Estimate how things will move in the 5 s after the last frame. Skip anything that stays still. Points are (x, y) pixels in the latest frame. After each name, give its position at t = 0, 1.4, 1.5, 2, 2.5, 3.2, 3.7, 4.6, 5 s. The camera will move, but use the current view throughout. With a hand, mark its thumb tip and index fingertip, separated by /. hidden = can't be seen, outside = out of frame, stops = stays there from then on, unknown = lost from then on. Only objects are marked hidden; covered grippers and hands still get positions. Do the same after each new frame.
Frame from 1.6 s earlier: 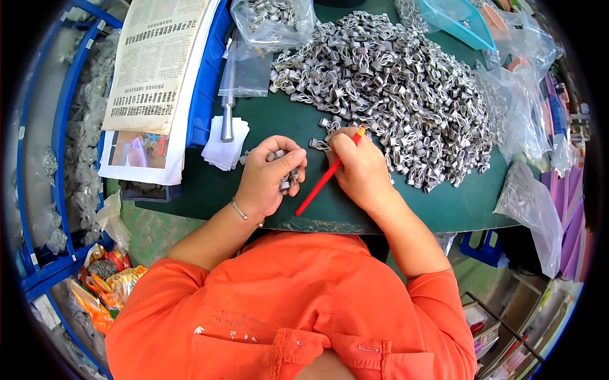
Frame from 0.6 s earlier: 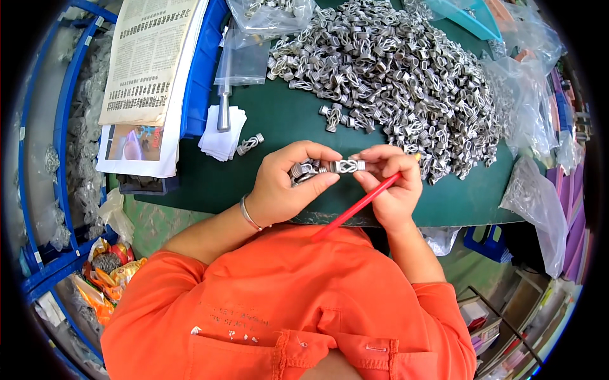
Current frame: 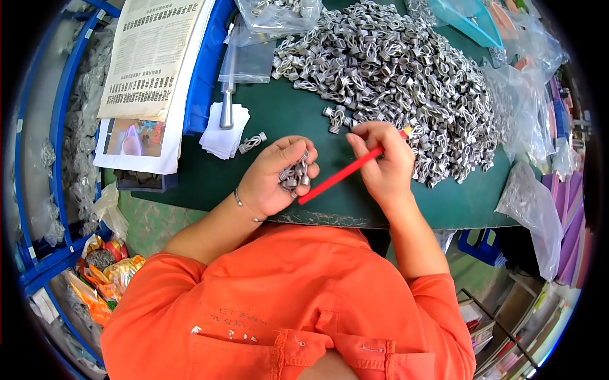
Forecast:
red pencil: (354, 166) (361, 205) (362, 208) (406, 165) (513, 241) (446, 229) (377, 215) (391, 198) (393, 225)
handful of metal clasps: (295, 175) (307, 173) (304, 171) (286, 158) (482, 222) hidden hidden hidden hidden
knot-shaped metal clasp: (346, 121) (344, 168) (346, 166) (347, 156) hidden hidden hidden hidden hidden
knot-shaped metal clasp: (336, 120) (336, 120) (336, 120) (336, 120) (336, 120) (364, 166) (366, 179) (338, 164) hidden
knot-shaped metal clasp: hidden hidden hidden hidden (391, 167) (391, 167) (391, 167) (391, 167) (370, 176)
left hand: (297, 142)/(310, 146) (335, 181)/(337, 162) (332, 177)/(332, 157) (325, 150)/(319, 142) (338, 130)/(334, 109) (341, 161)/(350, 156) (355, 185)/(359, 170) (339, 140)/(356, 140) (358, 179)/(360, 162)
right hand: (349, 142)/(369, 144) (354, 177)/(377, 169) (355, 179)/(383, 169) (374, 144)/(377, 131) (501, 220)/(500, 206) (468, 197)/(467, 197) (375, 182)/(396, 179) (396, 180)/(410, 186) (386, 182)/(399, 189)

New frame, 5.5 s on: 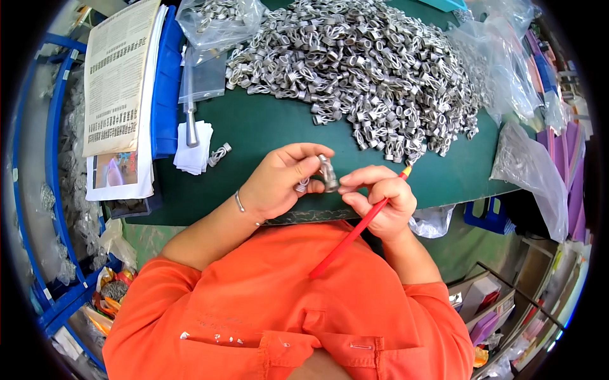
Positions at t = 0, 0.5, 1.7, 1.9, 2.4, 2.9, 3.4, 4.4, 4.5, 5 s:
red pencil: (362, 224) (376, 159) (354, 203) (350, 205) (374, 136) (385, 192) (358, 195) (368, 189) (363, 190) (369, 203)
handful of metal clasps: (303, 182) (288, 159) (294, 169) (297, 168) (285, 158) (301, 158) (299, 159) (302, 161) (300, 164) (302, 172)
knot-shaped metal clasp: hidden hidden hidden hidden hidden hidden hidden (347, 157) (342, 156) (335, 171)
left hand: (317, 160)/(328, 154) (312, 158)/(311, 151) (321, 172)/(322, 159) (319, 165)/(326, 162) (308, 158)/(302, 156) (325, 165)/(325, 149) (323, 165)/(327, 146) (325, 169)/(326, 155) (324, 171)/(324, 156) (326, 180)/(323, 167)
right hand: (345, 192)/(376, 194) (378, 134)/(393, 142) (342, 176)/(373, 175) (335, 182)/(365, 185) (374, 122)/(386, 116) (364, 147)/(382, 150) (347, 169)/(378, 170) (358, 157)/(381, 161) (356, 158)/(376, 166) (354, 161)/(368, 159)

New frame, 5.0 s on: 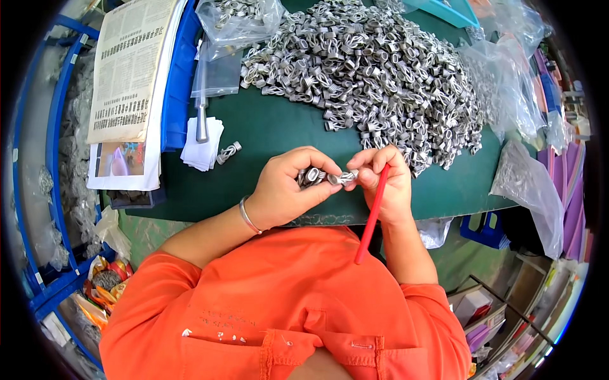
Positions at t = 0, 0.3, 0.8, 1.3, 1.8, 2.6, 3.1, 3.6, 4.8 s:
red pencil: (374, 211) (364, 211) (353, 221) (381, 148) (374, 210) (371, 219) (377, 181) (366, 206) (366, 176)
handful of metal clasps: (311, 177) (310, 177) (310, 183) (293, 173) (302, 168) (307, 180) (304, 177) (307, 172) (302, 184)
left hand: (334, 186)/(332, 173) (333, 186)/(334, 169) (320, 161)/(335, 158) (313, 158)/(311, 158) (328, 177)/(326, 164) (315, 158)/(327, 152) (322, 164)/(323, 158) (331, 182)/(331, 172) (314, 159)/(317, 159)
right hand: (362, 169)/(376, 168) (360, 171)/(379, 172) (342, 190)/(370, 190) (387, 127)/(401, 133) (358, 167)/(374, 164) (366, 177)/(392, 182) (381, 159)/(389, 159) (360, 176)/(379, 174) (363, 159)/(381, 158)

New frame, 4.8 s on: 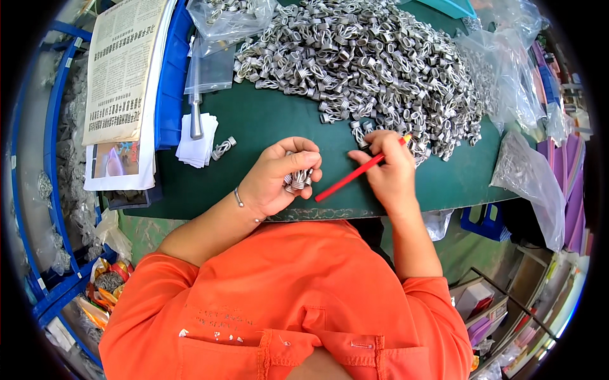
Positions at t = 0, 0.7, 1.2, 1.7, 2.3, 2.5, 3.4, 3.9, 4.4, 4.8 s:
red pencil: (364, 168) (359, 206) (350, 215) (360, 152) (358, 199) (356, 195) (491, 245) (486, 213) (350, 156) (391, 185)
handful of metal clasps: (298, 178) (309, 174) (314, 184) (297, 174) (305, 167) (300, 169) (471, 226) hidden hidden hidden
left hand: (309, 153)/(313, 152) (334, 180)/(332, 169) (324, 159)/(335, 158) (304, 150)/(309, 151) (329, 172)/(328, 156) (324, 162)/(327, 155) (295, 67)/(295, 58) (336, 28)/(320, 11) (339, 80)/(335, 61) (270, 63)/(255, 52)
right hand: (360, 151)/(379, 150) (349, 174)/(369, 170) (340, 194)/(371, 191) (361, 136)/(376, 136) (348, 167)/(370, 165) (346, 171)/(379, 163) (487, 221)/(483, 214) (484, 187)/(484, 187) (346, 134)/(357, 125) (396, 148)/(409, 148)

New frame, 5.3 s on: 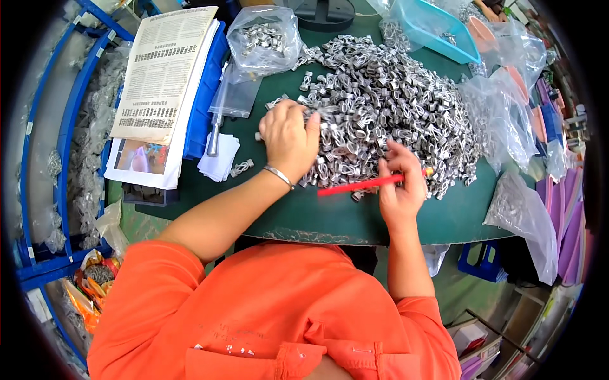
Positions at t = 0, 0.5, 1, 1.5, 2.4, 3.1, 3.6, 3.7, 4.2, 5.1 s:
red pencil: (375, 182) (389, 166) (377, 210) (369, 234) (375, 213) (379, 230) (358, 227) (355, 229) (360, 176) (369, 235)
handful of metal clasps: hidden hidden hidden hidden hidden (313, 188) (313, 188) (314, 187) (300, 169) (311, 189)
knot-shaped metal clasp: hidden hidden (370, 172) (351, 191) hidden hidden hidden hidden hidden hidden
left hand: (320, 119)/(309, 112) (304, 112)/(297, 99) (315, 150)/(311, 131) (339, 196)/(340, 181) (321, 170)/(333, 175) (334, 199)/(334, 181) (333, 196)/(339, 180) (332, 193)/(340, 182) (315, 171)/(318, 172) (334, 203)/(336, 185)
right hand: (383, 163)/(391, 164) (397, 142)/(405, 146) (377, 182)/(396, 184) (365, 198)/(382, 197) (378, 187)/(389, 197) (367, 184)/(377, 189) (352, 203)/(383, 203) (346, 206)/(379, 209) (356, 158)/(372, 163) (358, 196)/(374, 194)

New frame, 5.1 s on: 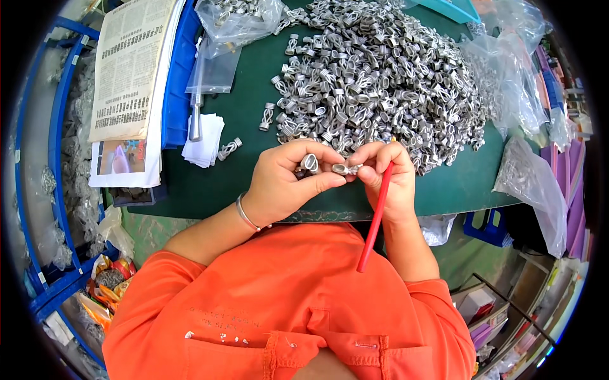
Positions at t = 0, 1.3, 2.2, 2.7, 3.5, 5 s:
red pencil: (378, 211) (371, 201) (360, 216) (336, 171) (361, 216) (362, 194)
handful of metal clasps: (307, 165) (308, 155) (308, 167) (289, 160) (303, 180) (302, 185)
knot-shaped metal clasp: hidden (345, 159) (336, 169) hidden hidden hidden
left hand: (336, 178)/(335, 157) (326, 165)/(329, 154) (321, 160)/(332, 150) (304, 148)/(304, 145) (332, 188)/(332, 170) (321, 163)/(329, 170)
right hand: (361, 168)/(379, 165) (361, 161)/(384, 170) (350, 181)/(381, 179) (338, 152)/(350, 149) (347, 181)/(369, 175) (350, 159)/(375, 160)

